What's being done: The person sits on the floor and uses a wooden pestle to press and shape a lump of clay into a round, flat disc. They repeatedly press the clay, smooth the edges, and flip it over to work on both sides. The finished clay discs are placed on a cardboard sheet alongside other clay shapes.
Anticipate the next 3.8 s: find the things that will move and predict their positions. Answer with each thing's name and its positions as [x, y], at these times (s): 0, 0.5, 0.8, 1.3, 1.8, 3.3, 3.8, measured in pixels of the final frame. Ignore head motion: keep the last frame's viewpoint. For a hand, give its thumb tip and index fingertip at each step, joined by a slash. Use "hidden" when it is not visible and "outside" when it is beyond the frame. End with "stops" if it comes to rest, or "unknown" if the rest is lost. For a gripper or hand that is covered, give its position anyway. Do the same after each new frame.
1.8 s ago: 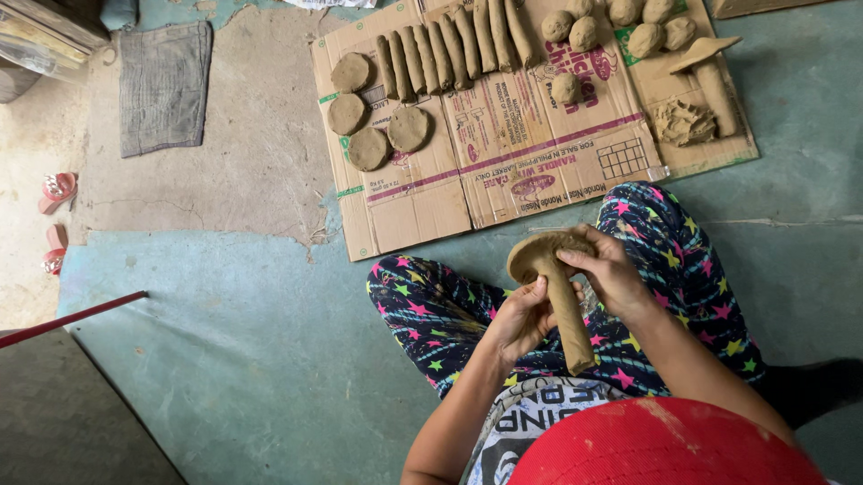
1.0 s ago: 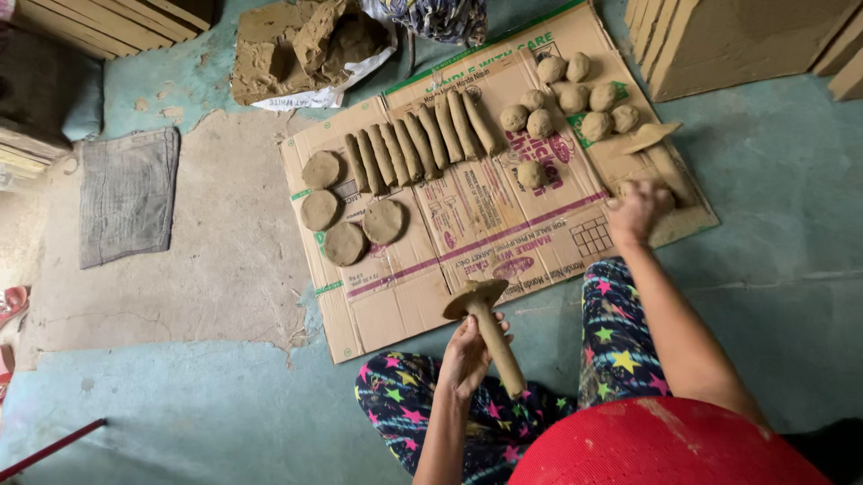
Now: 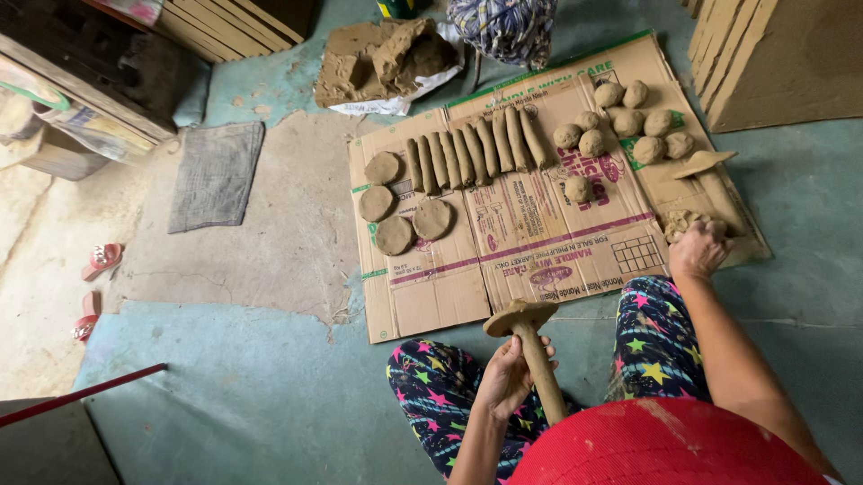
mushroom-shaped clay piece: [530, 342] [533, 352] [540, 346] [535, 342] [543, 347] [570, 358] [570, 358]
left hand: [514, 334]/[537, 332] [517, 346]/[541, 344] [523, 339]/[546, 335] [517, 332]/[543, 332] [521, 337]/[552, 336] [556, 347]/[582, 353] [555, 347]/[581, 351]
right hand: [678, 226]/[695, 225] [672, 244]/[686, 216] [676, 234]/[681, 220] [665, 252]/[681, 246] [607, 287]/[603, 278] [567, 332]/[574, 296] [573, 335]/[563, 295]

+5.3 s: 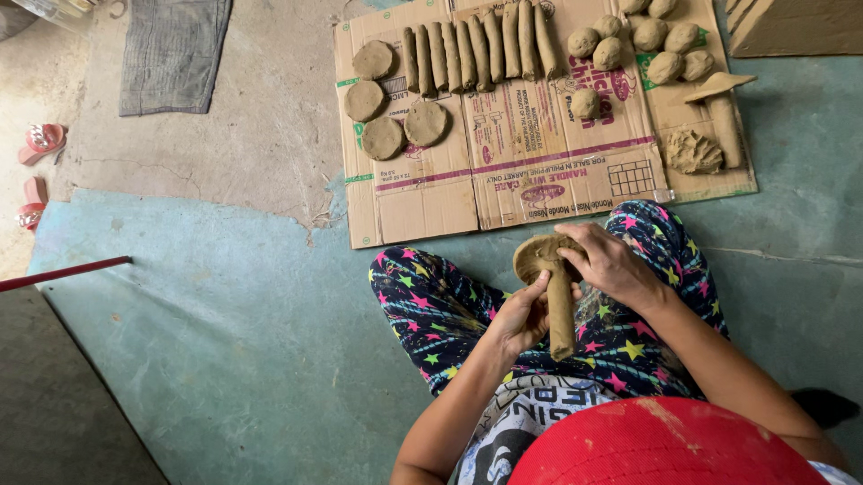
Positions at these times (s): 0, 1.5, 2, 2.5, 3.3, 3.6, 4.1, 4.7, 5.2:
left hand: [542, 272]/[568, 279] [534, 262]/[554, 265] [542, 269]/[563, 273] [551, 277]/[566, 277] [538, 269]/[571, 274] [544, 271]/[571, 272] [542, 272]/[568, 272] [538, 273]/[572, 275] [552, 283]/[569, 290]
right hand: [562, 256]/[562, 226] [572, 283]/[551, 255] [559, 290]/[548, 266] [567, 253]/[536, 230] [573, 243]/[583, 208] [580, 223]/[584, 196] [590, 219]/[578, 205] [576, 236]/[576, 206] [561, 270]/[547, 229]

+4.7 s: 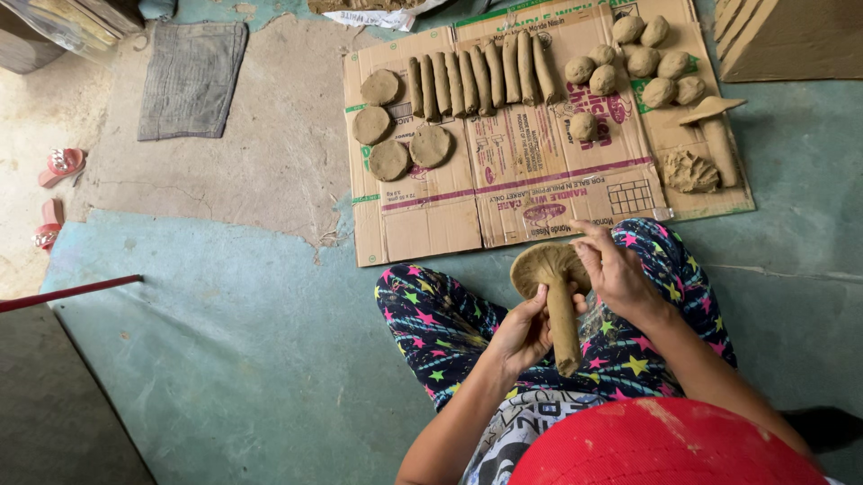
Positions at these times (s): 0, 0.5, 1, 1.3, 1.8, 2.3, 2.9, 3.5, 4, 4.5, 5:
mushroom-shaped clay piece: [557, 291] [563, 304] [560, 307] [555, 298] [561, 300] [546, 308] [544, 305] [544, 297] [541, 302] stops
left hand: [539, 284]/[573, 286] [553, 293]/[570, 301] [553, 295]/[569, 309] [542, 287]/[568, 297] [546, 291]/[576, 299] [565, 323]/[564, 287] [561, 323]/[558, 300] [557, 310]/[551, 281] [557, 315]/[546, 282] [567, 323]/[567, 288] [563, 328]/[563, 295]
right hand: [576, 247]/[576, 219] [562, 280]/[548, 240] [554, 269]/[535, 245] [567, 297]/[555, 272] [579, 306]/[569, 271] [572, 324]/[583, 259] [548, 316]/[549, 285] [538, 318]/[538, 275] [540, 304]/[533, 277] [551, 326]/[546, 303] [558, 344]/[543, 315]

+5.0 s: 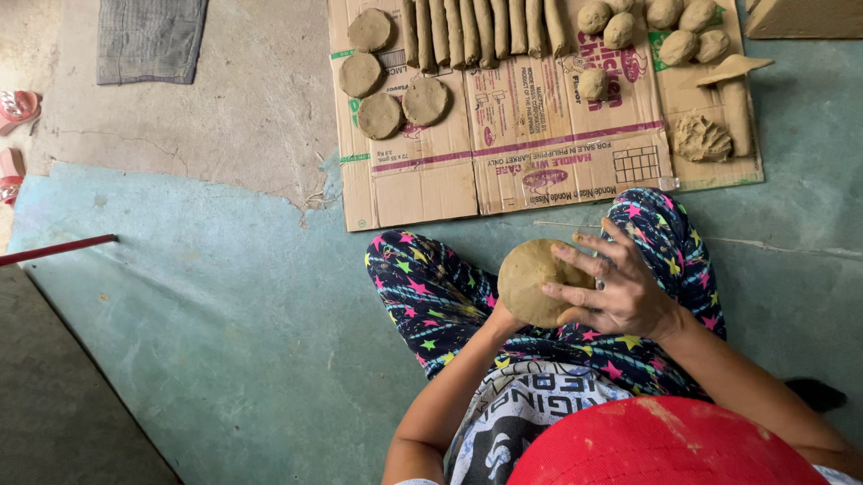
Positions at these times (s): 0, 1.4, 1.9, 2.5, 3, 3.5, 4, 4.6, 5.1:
mushroom-shaped clay piece: [543, 283] [549, 292] [559, 296] [564, 318] [573, 329] [572, 330] [556, 291] [551, 286] [547, 285]
left hand: [561, 301]/[562, 267] [552, 306]/[553, 276] [559, 311]/[561, 284] [563, 335]/[570, 283] [563, 349]/[586, 297] [567, 344]/[588, 294] [566, 307]/[571, 271] [564, 304]/[566, 268] [560, 306]/[563, 268]
right hand: [559, 323]/[545, 294] [642, 362]/[675, 395] [630, 350]/[669, 392] [636, 330]/[638, 265] [605, 367]/[561, 295] [602, 364]/[551, 319] [568, 316]/[564, 276] [567, 313]/[560, 296] [578, 338]/[560, 297]

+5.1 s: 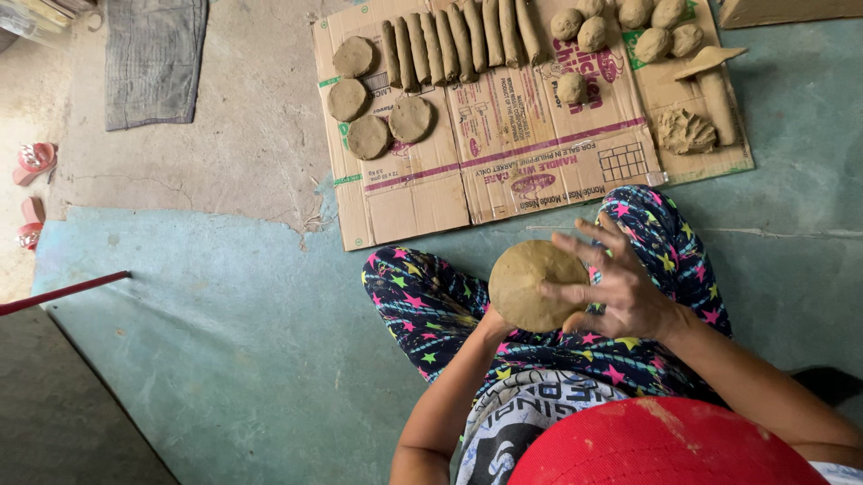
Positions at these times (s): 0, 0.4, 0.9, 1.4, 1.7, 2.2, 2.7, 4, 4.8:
mushroom-shaped clay piece: [537, 286] [533, 285] [536, 286] [542, 286] [538, 286] [530, 269] [549, 265] [547, 267] [542, 264]
left hand: [556, 306]/[555, 268] [556, 304]/[554, 266] [559, 309]/[560, 269] [560, 293]/[551, 273] [552, 290]/[543, 277] [548, 273]/[542, 252] [542, 259]/[564, 257] [547, 265]/[558, 262] [536, 261]/[549, 256]
right hand: [565, 336]/[544, 296] [563, 361]/[537, 328] [551, 305]/[542, 281] [543, 341]/[538, 249] [533, 328]/[526, 243] [543, 295]/[532, 246] [554, 240]/[542, 219] [538, 244]/[535, 229] [537, 240]/[534, 222]

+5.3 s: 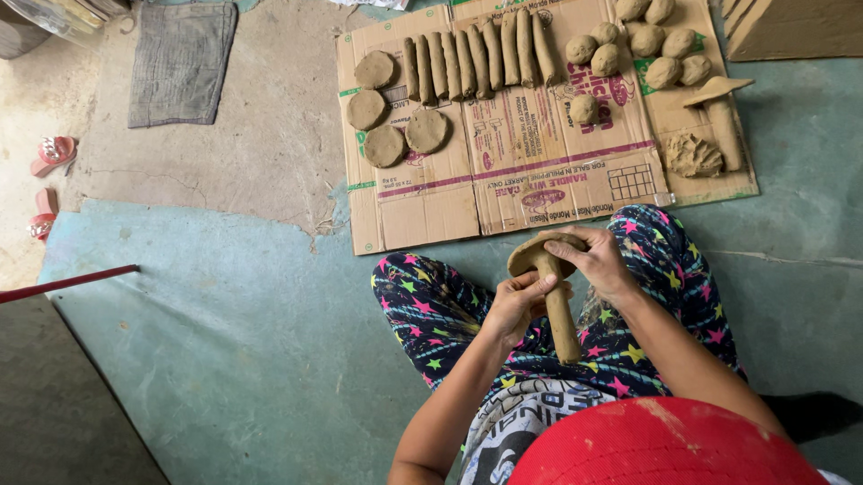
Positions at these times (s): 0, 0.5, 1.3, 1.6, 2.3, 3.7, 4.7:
right hand: [551, 249]/[546, 240] [556, 247]/[545, 238] [558, 250]/[544, 233] [542, 250]/[542, 243] [549, 267]/[537, 228] [562, 241]/[561, 214] [563, 237]/[567, 216]

